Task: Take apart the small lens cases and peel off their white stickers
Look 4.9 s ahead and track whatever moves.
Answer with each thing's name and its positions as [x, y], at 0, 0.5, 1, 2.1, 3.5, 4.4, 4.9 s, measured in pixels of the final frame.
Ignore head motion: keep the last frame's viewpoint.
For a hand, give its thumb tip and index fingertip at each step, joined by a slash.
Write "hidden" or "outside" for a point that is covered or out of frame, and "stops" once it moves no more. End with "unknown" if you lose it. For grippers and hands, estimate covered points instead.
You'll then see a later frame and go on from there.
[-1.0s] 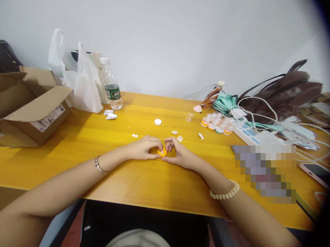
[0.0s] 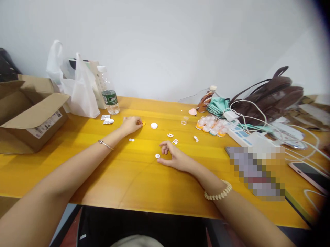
small white round insert: [158, 156] [158, 156] hidden [126, 124] stops
orange plastic disc: hidden hidden hidden hidden hidden [228, 130] [160, 155]
clear plastic case cover: hidden hidden hidden hidden hidden [229, 126] [161, 151]
left hand: [142, 124]/[141, 124] [161, 162]/[163, 158] [135, 127]/[138, 127] unknown
right hand: [158, 160]/[160, 148] [161, 162]/[161, 149] [161, 161]/[162, 151] [160, 160]/[161, 152] [188, 130]/[187, 129] [222, 126]/[230, 122] [161, 154]/[162, 143]

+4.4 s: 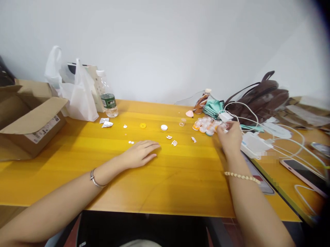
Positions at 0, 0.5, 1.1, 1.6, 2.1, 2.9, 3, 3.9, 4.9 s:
orange plastic disc: [224, 131] [160, 157] [160, 159] [159, 159] [157, 162] stops
clear plastic case cover: [224, 127] [161, 152] [160, 156] [160, 156] [159, 159] [160, 158] [160, 159] [160, 159] [164, 155]
white printed sticker bundle: hidden [161, 152] [160, 156] [160, 157] [159, 159] stops
left hand: [156, 155]/[161, 147] [161, 162]/[160, 151] [163, 166]/[158, 157] [162, 166]/[154, 160] [158, 169]/[155, 162] [159, 168]/[159, 161] [159, 169]/[158, 161] [159, 169]/[162, 159] [160, 168]/[159, 161]
right hand: [218, 127]/[225, 123] [161, 156]/[161, 145] [155, 166]/[164, 156] [154, 159]/[164, 161] [157, 164]/[161, 162] [158, 162]/[158, 151] [157, 164]/[158, 151] [157, 162]/[158, 153] [160, 158]/[161, 154]

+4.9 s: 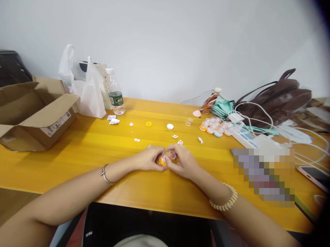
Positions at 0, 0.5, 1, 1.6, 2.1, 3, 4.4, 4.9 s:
clear plastic case cover: [171, 154] [194, 120] [184, 120] stops
white printed sticker bundle: [163, 159] [166, 159] [166, 158] [165, 157] [163, 156] [170, 144] [166, 149] [167, 150]
left hand: [165, 167]/[165, 160] [166, 168]/[163, 160] [166, 168]/[163, 160] [166, 167]/[162, 159] [166, 166]/[161, 158] [164, 151]/[170, 142] [162, 152]/[168, 147] [162, 153]/[169, 147]
right hand: [166, 157]/[167, 152] [195, 120]/[199, 115] [183, 120]/[185, 117] [171, 143]/[170, 144] [163, 156]/[163, 156] [170, 145]/[168, 150] [166, 149]/[163, 148] [168, 150]/[164, 150]

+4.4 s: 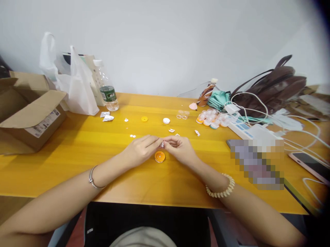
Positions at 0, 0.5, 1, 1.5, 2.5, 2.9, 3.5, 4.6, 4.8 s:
white printed sticker bundle: [162, 144] [163, 145] [162, 140] [161, 139] [154, 132] [155, 134] [161, 143] stops
left hand: [158, 147]/[164, 141] [158, 148]/[165, 142] [158, 144]/[163, 138] [159, 142]/[161, 137] [155, 135]/[155, 132] [156, 138]/[157, 133] [163, 144]/[164, 142] [159, 141]/[156, 150] [160, 140]/[157, 150]
right hand: [162, 144]/[159, 143] [164, 145]/[160, 144] [164, 140]/[162, 141] [164, 140]/[166, 139] [180, 130]/[180, 132] [174, 136]/[172, 137] [164, 140]/[161, 139] [165, 139]/[168, 143] [165, 138]/[168, 142]

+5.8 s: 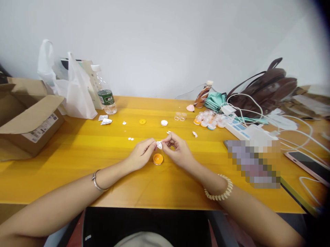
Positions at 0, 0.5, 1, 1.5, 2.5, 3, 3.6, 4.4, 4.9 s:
orange plastic disc: [158, 159] [158, 159] [158, 159] [158, 159] [158, 158] [157, 158] [175, 125] [171, 124] [171, 124]
white printed sticker bundle: [159, 145] [155, 140] [157, 141] [165, 135] hidden hidden hidden hidden hidden
left hand: [156, 142]/[155, 151] [151, 139]/[152, 146] [153, 139]/[153, 148] [155, 142]/[152, 150] [160, 162]/[158, 154] [158, 165]/[155, 156] [157, 165]/[157, 157] [157, 165]/[158, 157] [155, 168]/[158, 155]
right hand: [160, 143]/[165, 144] [174, 131]/[175, 132] [169, 135]/[170, 134] [170, 133]/[168, 131] [196, 122]/[199, 126] [157, 167]/[159, 157] [173, 129]/[175, 126] [168, 130]/[170, 130] [158, 171]/[158, 155]

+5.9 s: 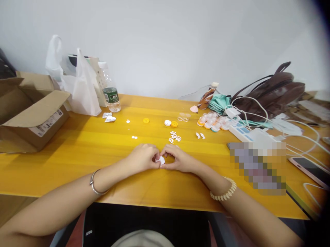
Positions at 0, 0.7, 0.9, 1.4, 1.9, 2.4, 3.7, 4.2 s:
left hand: [160, 163]/[157, 162] [152, 149]/[150, 151] [141, 139]/[140, 141] [128, 134]/[135, 134] [135, 138]/[141, 140] [163, 161]/[165, 160] [160, 150]/[158, 151] unknown

